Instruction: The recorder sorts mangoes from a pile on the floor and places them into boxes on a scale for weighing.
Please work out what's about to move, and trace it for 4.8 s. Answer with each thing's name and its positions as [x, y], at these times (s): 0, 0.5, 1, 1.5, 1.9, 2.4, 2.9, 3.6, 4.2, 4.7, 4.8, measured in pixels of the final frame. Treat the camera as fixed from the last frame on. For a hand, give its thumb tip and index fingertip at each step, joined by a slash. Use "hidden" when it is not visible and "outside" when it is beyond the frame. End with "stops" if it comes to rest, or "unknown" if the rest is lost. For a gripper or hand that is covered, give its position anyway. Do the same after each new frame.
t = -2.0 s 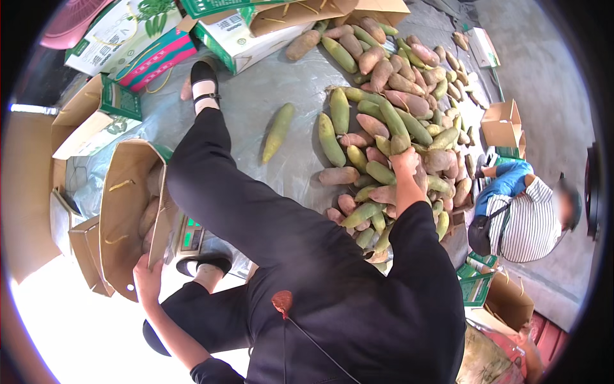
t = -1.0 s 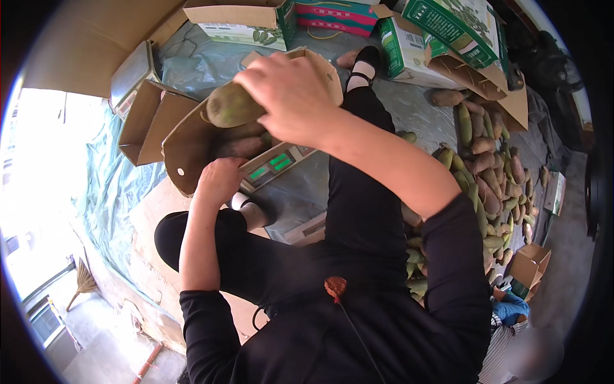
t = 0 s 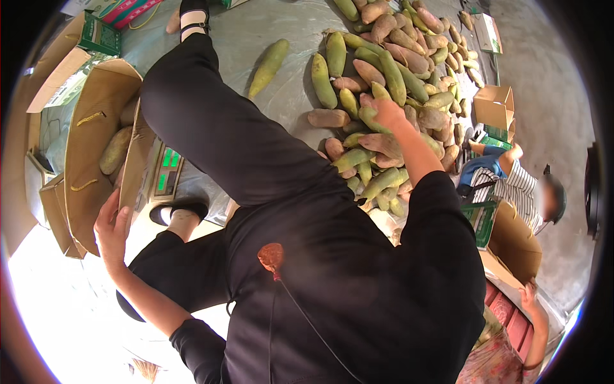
green and white cardboard box with yellow handles: [107, 154] [109, 158] [108, 160] [107, 162] [104, 169] [108, 163] [111, 162] [103, 164] [92, 165] [94, 270] [112, 281]
reddish-brown mango: [380, 144] [378, 142] [319, 69] [110, 73] [111, 128] [123, 117] stops
left hand: [126, 207]/[118, 192] [128, 206]/[117, 194] [135, 202]/[124, 194] [136, 201]/[124, 192] [133, 206]/[122, 199] [115, 201]/[107, 196] [84, 212]/[75, 205] [103, 231]/[98, 225] [76, 224]/[85, 221] [122, 302]/[122, 295] [142, 307]/[142, 302]
right hand: [373, 115]/[375, 104] [386, 153]/[386, 131] [343, 82]/[334, 52] [122, 69]/[73, 61] [108, 125]/[76, 128] [109, 44]/[112, 27] [135, 45]/[138, 28] [139, 62]/[134, 51] [111, 63]/[119, 46] [57, 210]/[54, 182] [74, 235]/[65, 209]

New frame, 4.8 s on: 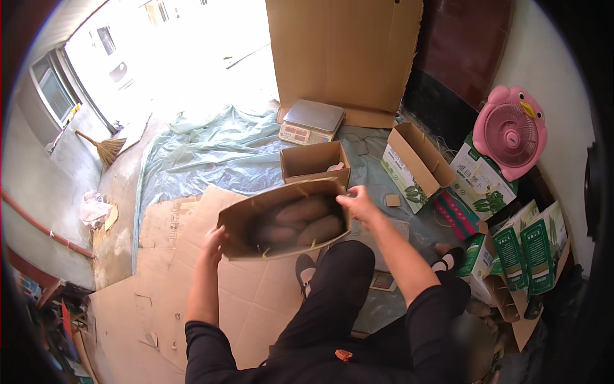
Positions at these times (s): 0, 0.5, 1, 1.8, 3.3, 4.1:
green and white cardboard box with yellow handles: [285, 220] [215, 319] [216, 333] [227, 328] stops
left hand: [223, 226]/[226, 226] [176, 320]/[176, 320] [177, 337]/[171, 335] [183, 288]/[171, 278] [310, 262]/[310, 268] [376, 229]/[378, 224]
right hand: [337, 197]/[349, 188] [248, 310]/[258, 300] [257, 267]/[254, 257] [408, 259]/[409, 250] [406, 256]/[408, 244] [556, 281]/[549, 289]

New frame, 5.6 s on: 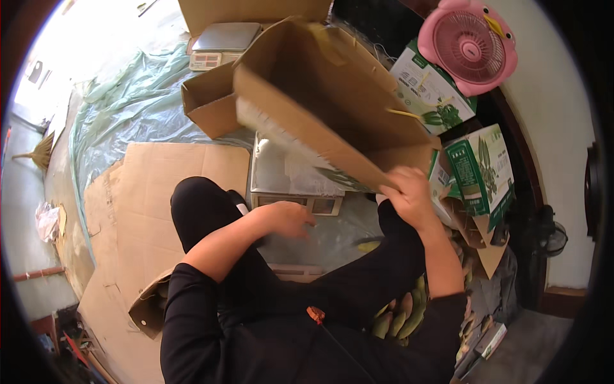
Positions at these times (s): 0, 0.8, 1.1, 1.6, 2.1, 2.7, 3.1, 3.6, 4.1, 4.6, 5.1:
green and white cardboard box with yellow handles: [331, 108] [334, 164] [326, 164] [327, 163] [323, 161] [334, 160] [327, 160] [332, 159] [321, 168] [334, 168] [326, 164]
pinkish-brown mango: hidden hidden [376, 304] [357, 300] [357, 305] [377, 294] [442, 202] [295, 147] hidden hidden hidden
left hand: [306, 237]/[313, 224] [287, 194]/[299, 168] [278, 183]/[281, 171] [281, 179]/[279, 170] [278, 179]/[275, 170] [288, 187]/[287, 177] [289, 189]/[289, 178] [287, 189]/[287, 179] [281, 185]/[281, 176] stops
right hand: [390, 191]/[389, 182] [421, 192]/[422, 184] [418, 257]/[419, 252] [359, 309]/[362, 305] [357, 296]/[358, 293] [372, 286]/[386, 283] [445, 213]/[462, 201] [309, 168]/[313, 144] [361, 155]/[363, 133] [392, 281]/[395, 279] [369, 282]/[381, 283]

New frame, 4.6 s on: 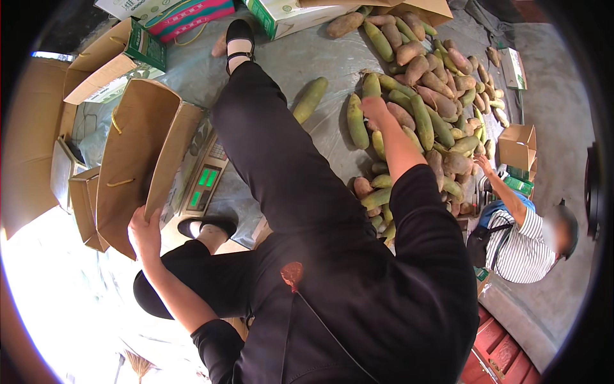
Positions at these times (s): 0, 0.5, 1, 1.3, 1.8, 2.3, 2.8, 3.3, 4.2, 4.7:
long green mango: [357, 121] [339, 119] [310, 95] [280, 73] [188, 19] [138, 164] [164, 142] stops
left hand: [155, 214]/[150, 210] [152, 218]/[147, 216] [156, 221]/[153, 216] [164, 210]/[161, 206] [166, 204]/[165, 199] [168, 204]/[167, 199] [168, 202]/[166, 199] [163, 211]/[162, 205] [161, 210]/[158, 210] [167, 208]/[164, 206]
right hand: [353, 110]/[355, 104] [336, 134]/[348, 121] [318, 133]/[327, 128] [336, 115]/[343, 104] [209, 43]/[203, 2] [153, 158]/[127, 150] [166, 46]/[159, 36] [323, 105]/[320, 108] [247, 93]/[255, 80] [254, 78]/[258, 63]

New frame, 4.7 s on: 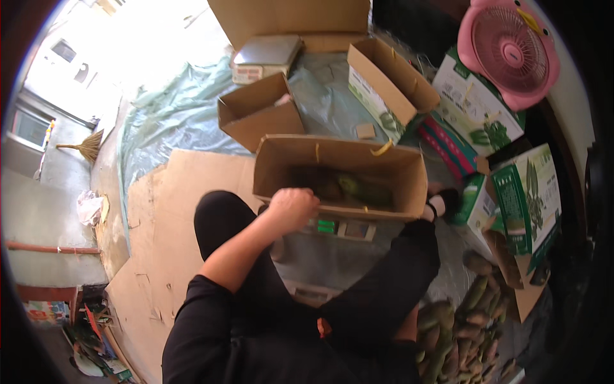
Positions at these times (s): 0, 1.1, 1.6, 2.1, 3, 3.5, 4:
long green mango: hidden [315, 177] hidden hidden hidden hidden [332, 202]
left hand: [312, 213]/[310, 207] [312, 213]/[315, 211] [314, 216]/[313, 212] [309, 207]/[316, 195] [302, 205]/[302, 197] [302, 206]/[303, 199] [311, 211]/[310, 205]
right hand: [418, 229]/[430, 225] [335, 195]/[331, 169] [415, 185]/[418, 167] [402, 275]/[404, 272] [401, 313]/[409, 313] [378, 307]/[394, 305] [380, 308]/[401, 305]

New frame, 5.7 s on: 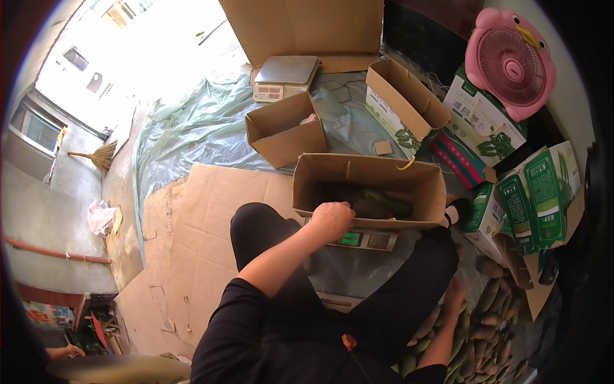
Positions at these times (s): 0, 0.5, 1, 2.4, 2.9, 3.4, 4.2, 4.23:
large reddish-brown mango: hidden hidden hidden [480, 204] [396, 197] stops
left hand: [354, 226]/[349, 222] [349, 223]/[344, 221] [347, 224]/[343, 221] [349, 224]/[345, 221] [345, 223]/[342, 216] [343, 219]/[341, 211] [341, 203]/[347, 193] [340, 201]/[346, 191]
right hand: [454, 283]/[456, 278] [408, 319]/[413, 316] [411, 310]/[416, 305] [465, 223]/[490, 193] [430, 201]/[439, 183] [435, 326]/[441, 324] [402, 364]/[409, 357] [402, 364]/[408, 358]

